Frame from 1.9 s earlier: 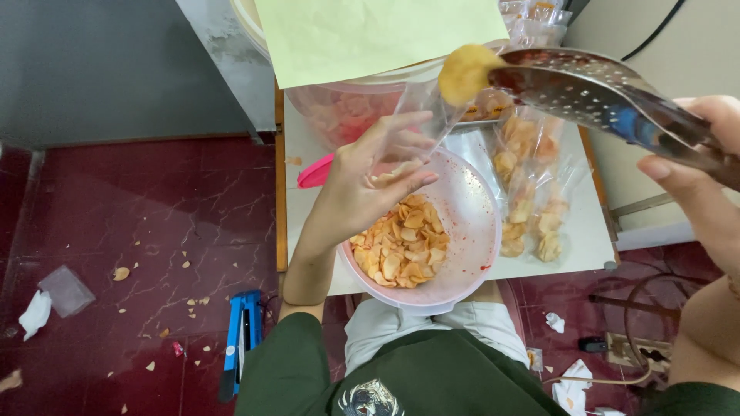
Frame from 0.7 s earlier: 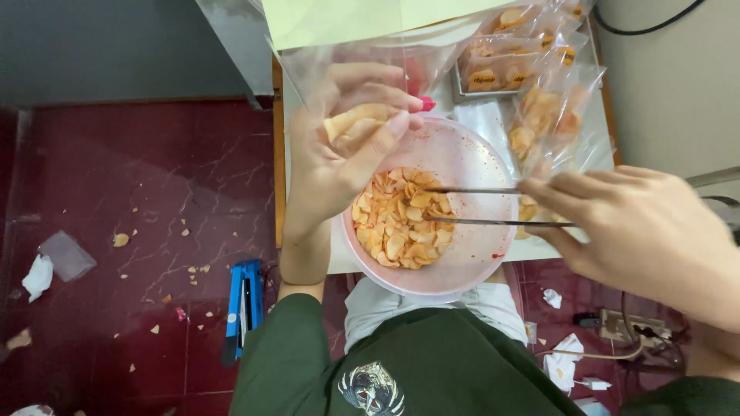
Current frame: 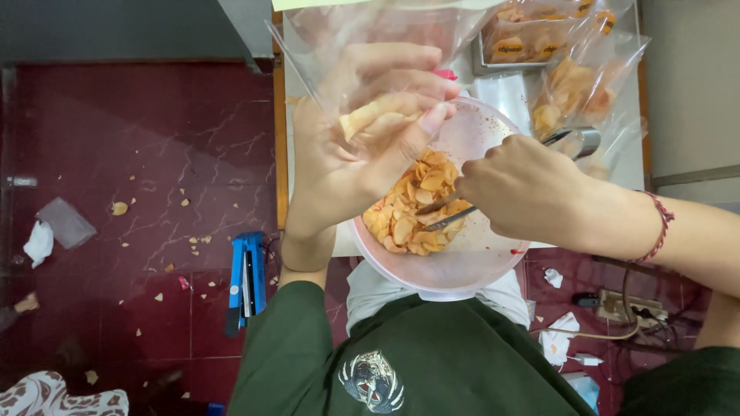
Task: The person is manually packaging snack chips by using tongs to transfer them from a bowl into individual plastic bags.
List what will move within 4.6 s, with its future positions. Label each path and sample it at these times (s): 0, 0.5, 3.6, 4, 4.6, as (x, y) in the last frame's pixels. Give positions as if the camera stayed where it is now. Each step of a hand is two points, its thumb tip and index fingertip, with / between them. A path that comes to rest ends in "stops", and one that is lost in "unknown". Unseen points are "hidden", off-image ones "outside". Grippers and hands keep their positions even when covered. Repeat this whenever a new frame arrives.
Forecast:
metal tongs: (474, 199) (495, 199) (739, 109) (734, 137) (592, 195)
clear plastic bag filled with chips: (376, 87) (387, 87) (484, 136) (445, 77) (428, 71)
left hand: (445, 113)/(429, 65) (454, 113)/(441, 64) (493, 190)/(516, 80) (481, 142)/(475, 73) (435, 83)/(464, 59)
right hand: (504, 187)/(501, 200) (531, 183)/(516, 196) outside (736, 198)/outside (621, 227)/(622, 170)

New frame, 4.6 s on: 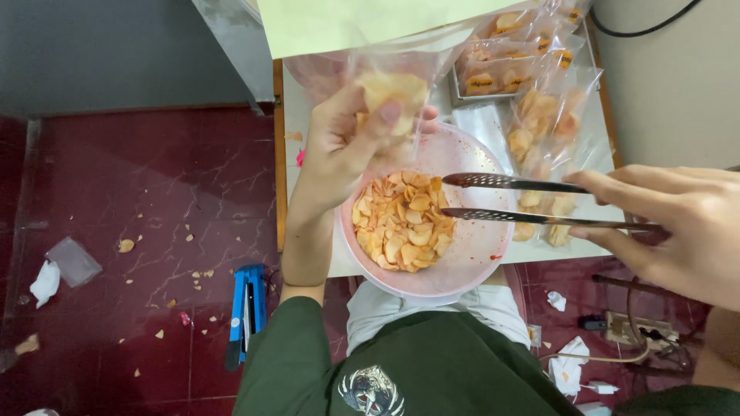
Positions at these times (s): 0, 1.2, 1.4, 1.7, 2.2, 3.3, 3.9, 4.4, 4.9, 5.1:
metal tongs: (549, 201) (480, 179) (468, 176) (467, 174) (537, 176) (646, 77) (644, 100) (641, 120) (457, 202) (442, 200)
clear plastic bag filled with chips: (391, 102) (391, 101) (390, 103) (384, 100) (379, 100) (430, 142) (427, 145) (395, 121) (376, 101) (370, 90)
left hand: (395, 110)/(419, 92) (397, 116)/(412, 111) (396, 117)/(394, 133) (391, 115)/(394, 120) (381, 107)/(402, 97) (408, 134)/(466, 150) (404, 134)/(464, 157) (390, 125)/(437, 98) (377, 108)/(414, 75) (357, 97)/(418, 66)
right hand: (576, 227)/(571, 177) (476, 178)/(476, 199) (464, 178)/(462, 206) (469, 175)/(466, 187) (540, 198)/(535, 162) (679, 135)/(691, 78) unknown

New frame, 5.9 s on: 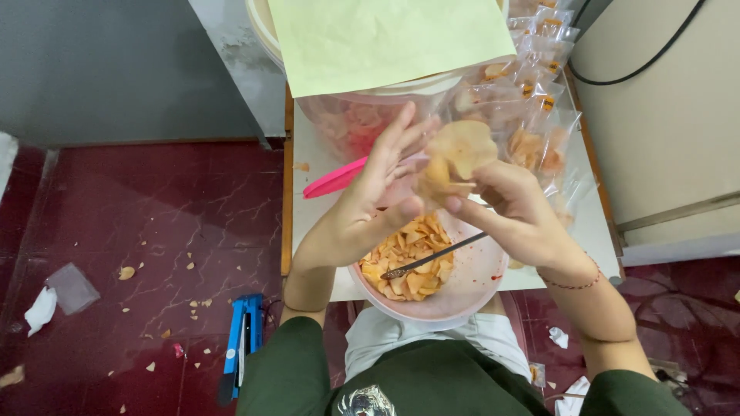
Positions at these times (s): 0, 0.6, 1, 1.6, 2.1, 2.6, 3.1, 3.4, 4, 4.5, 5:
clear plastic bag filled with chips: (460, 156) (579, 139) (718, 157) (568, 161) (562, 162) (565, 178) (559, 183) (562, 176) (563, 187) stops
left hand: (418, 200)/(415, 109) (438, 215)/(434, 169) outside/(548, 415) (560, 273)/(565, 253) (541, 265)/(544, 247) (540, 265)/(538, 258) (534, 262)/(533, 259) (534, 262)/(533, 258) (511, 249)/(509, 249) stops
right hand: (447, 198)/(486, 210) (542, 183)/(548, 172) (670, 187)/(704, 170) (557, 182)/(581, 152) (552, 182)/(572, 159) (560, 190)/(577, 169) (534, 214)/(546, 197) (539, 199)/(554, 187) (534, 220)/(537, 217) (509, 238)/(498, 223) (488, 234)/(491, 218)

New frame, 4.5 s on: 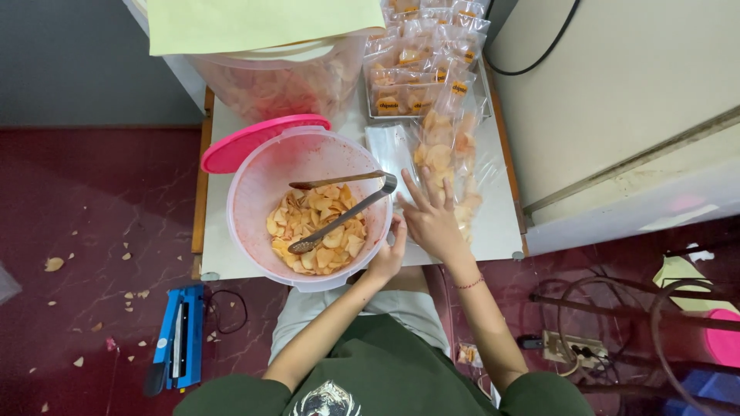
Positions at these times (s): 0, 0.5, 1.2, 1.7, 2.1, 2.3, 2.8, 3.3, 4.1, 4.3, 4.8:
small clear plastic bag: hidden hidden hidden (412, 227) (424, 245) (434, 249) (449, 289) (399, 310) (388, 279) (355, 276) (295, 230)
left hand: (403, 220)/(402, 222) (402, 220)/(401, 219) (403, 221)/(404, 224) (411, 232)/(409, 222) (425, 263)/(428, 258) (422, 266)/(428, 259) (440, 290)/(435, 260) (386, 309)/(385, 296) (280, 281)/(251, 260) (277, 253)/(281, 190) (300, 270)/(315, 197)
right hand: (405, 213)/(395, 198) (387, 209)/(391, 194) (393, 208)/(399, 206) (414, 228)/(412, 228) (429, 220)/(428, 217) (448, 225)/(448, 222) (472, 289)/(472, 285) (427, 303)/(421, 291) (442, 276)/(451, 263) (408, 260)/(415, 256) (346, 233)/(334, 223)

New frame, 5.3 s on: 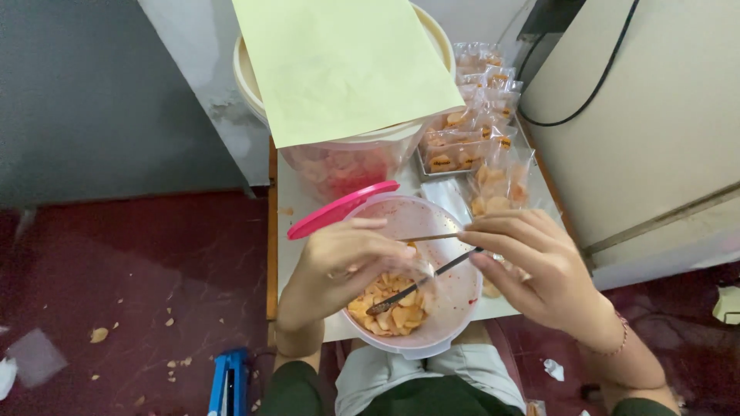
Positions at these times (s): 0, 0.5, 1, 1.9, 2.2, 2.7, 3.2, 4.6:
metal tongs: (430, 266) (420, 279) (421, 265) (428, 274) (422, 275) (458, 268) (561, 223) (587, 209)
small clear plastic bag: (405, 260) (374, 244) (371, 227) (373, 225) (373, 215) (375, 195) (392, 206) (428, 238)
large yellow chip: hidden hidden hidden hidden (375, 300) (387, 284) (460, 195) (469, 211)
left hand: (397, 260)/(408, 257) (380, 231)/(384, 225) (376, 222)/(379, 221) (372, 235)/(373, 227) (366, 221)/(372, 210) (380, 207)/(378, 192) (391, 206)/(387, 199) (418, 247)/(419, 237)
right hand: (474, 260)/(459, 239) (418, 296)/(420, 253) (416, 270)/(419, 259) (432, 287)/(424, 267) (433, 275)/(424, 280) (468, 279)/(460, 262) (566, 248)/(556, 228) (598, 233)/(568, 214)

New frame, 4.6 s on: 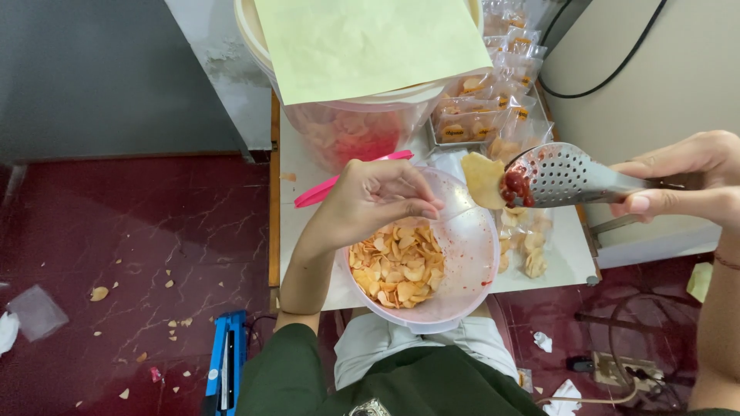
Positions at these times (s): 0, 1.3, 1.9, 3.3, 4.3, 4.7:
metal tongs: (613, 183) (608, 175) (612, 148) (626, 174) (607, 197) (610, 202)
small clear plastic bag: (445, 206) (440, 213) (431, 211) (427, 178) stops
large yellow chip: (483, 180) (473, 202) (455, 177) (445, 150) (437, 167) (438, 165)
left hand: (434, 215)/(435, 204) (437, 237)/(443, 224) (445, 226)/(455, 208) (428, 188)/(450, 171) (430, 187)/(453, 178) (434, 185)/(449, 174)
right hand: (623, 208)/(591, 187) (652, 192)/(615, 172) (655, 184)/(626, 142) (638, 234)/(640, 112) (622, 254)/(605, 138) (621, 257)/(611, 150)

